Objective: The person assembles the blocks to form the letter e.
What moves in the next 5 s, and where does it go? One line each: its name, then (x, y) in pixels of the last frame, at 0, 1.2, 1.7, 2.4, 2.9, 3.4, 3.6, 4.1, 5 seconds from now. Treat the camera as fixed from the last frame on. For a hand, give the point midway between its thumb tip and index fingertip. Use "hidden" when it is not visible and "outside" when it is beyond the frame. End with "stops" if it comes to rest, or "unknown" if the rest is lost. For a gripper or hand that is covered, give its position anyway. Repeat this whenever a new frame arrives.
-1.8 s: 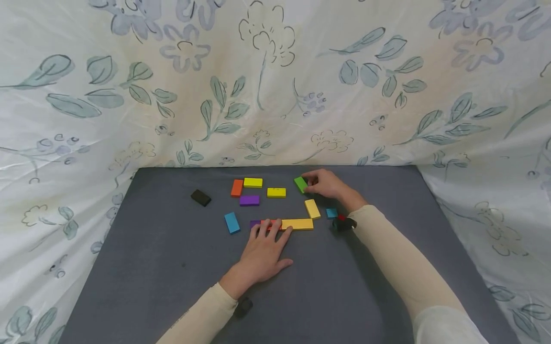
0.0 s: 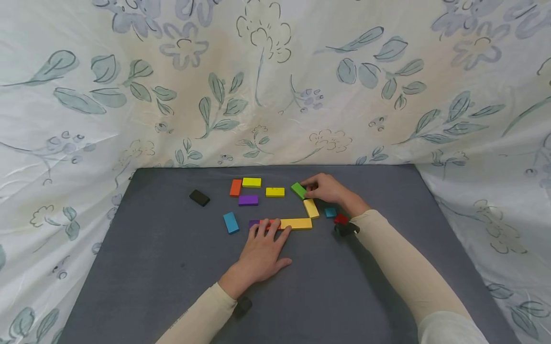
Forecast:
left hand: (293, 246) (293, 246) (294, 246) (293, 245) (292, 228) (278, 197) (277, 192) (279, 190) (282, 188)
right hand: (304, 190) (304, 191) (304, 191) (305, 185) (311, 192) (293, 221) (284, 231) (280, 238) (280, 239)

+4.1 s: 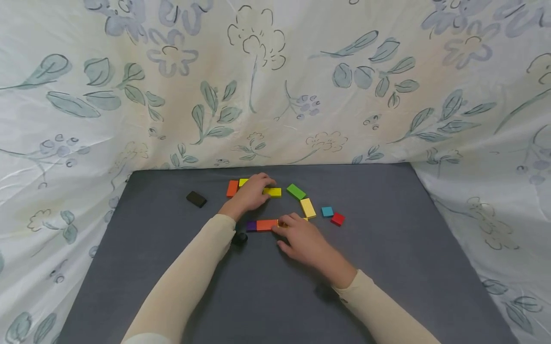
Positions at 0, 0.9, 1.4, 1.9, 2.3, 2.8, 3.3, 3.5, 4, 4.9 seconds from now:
left hand: (275, 190) (278, 188) (279, 187) (280, 187) (280, 188) (270, 179) (249, 186) (249, 194) (250, 201) (254, 197)

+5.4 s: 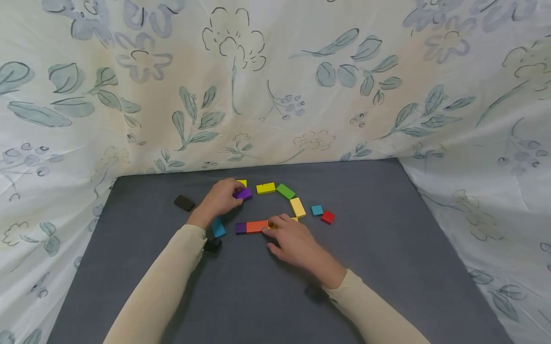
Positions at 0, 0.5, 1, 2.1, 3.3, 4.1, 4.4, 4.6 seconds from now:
left hand: (246, 196) (249, 195) (251, 195) (251, 196) (260, 191) stops
right hand: (266, 240) (266, 241) (266, 241) (266, 241) (288, 195) stops

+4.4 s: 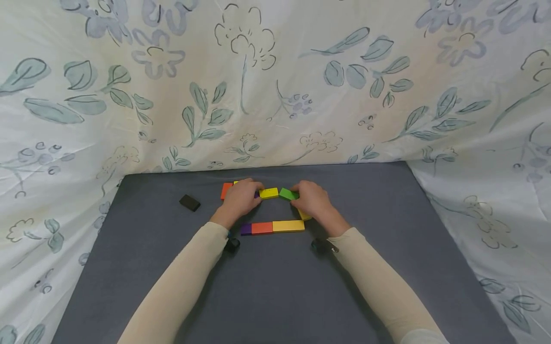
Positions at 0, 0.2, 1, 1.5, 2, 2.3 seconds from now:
left hand: (264, 195) (264, 194) (262, 193) (250, 190) (231, 210) (226, 221)
right hand: (292, 196) (292, 196) (294, 192) (300, 192) (295, 216) (284, 229)

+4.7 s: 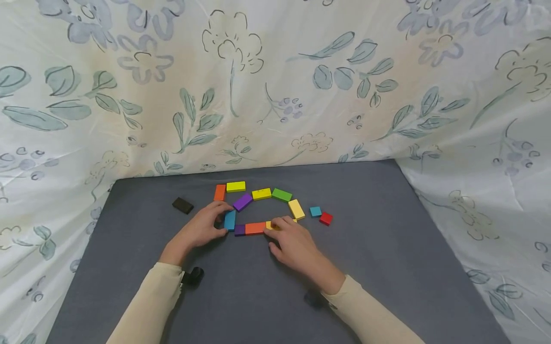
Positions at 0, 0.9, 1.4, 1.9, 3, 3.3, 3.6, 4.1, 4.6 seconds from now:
black block: (182, 205) (182, 205) (182, 205) (182, 205) (182, 205) (183, 210) (182, 209) (182, 210) (186, 217)
left hand: (232, 221) (238, 220) (237, 217) (236, 213) (179, 207) (179, 209) (181, 208) (182, 211) (186, 216)

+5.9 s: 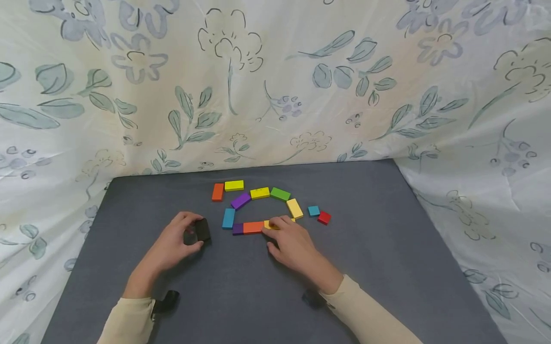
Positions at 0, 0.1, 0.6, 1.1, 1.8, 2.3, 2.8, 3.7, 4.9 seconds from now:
black block: (202, 230) (204, 231) (213, 235) (221, 240) (225, 241) stops
left hand: (203, 231) (205, 233) (214, 237) (222, 240) (226, 243) (227, 244) (228, 243) (211, 202) (218, 196)

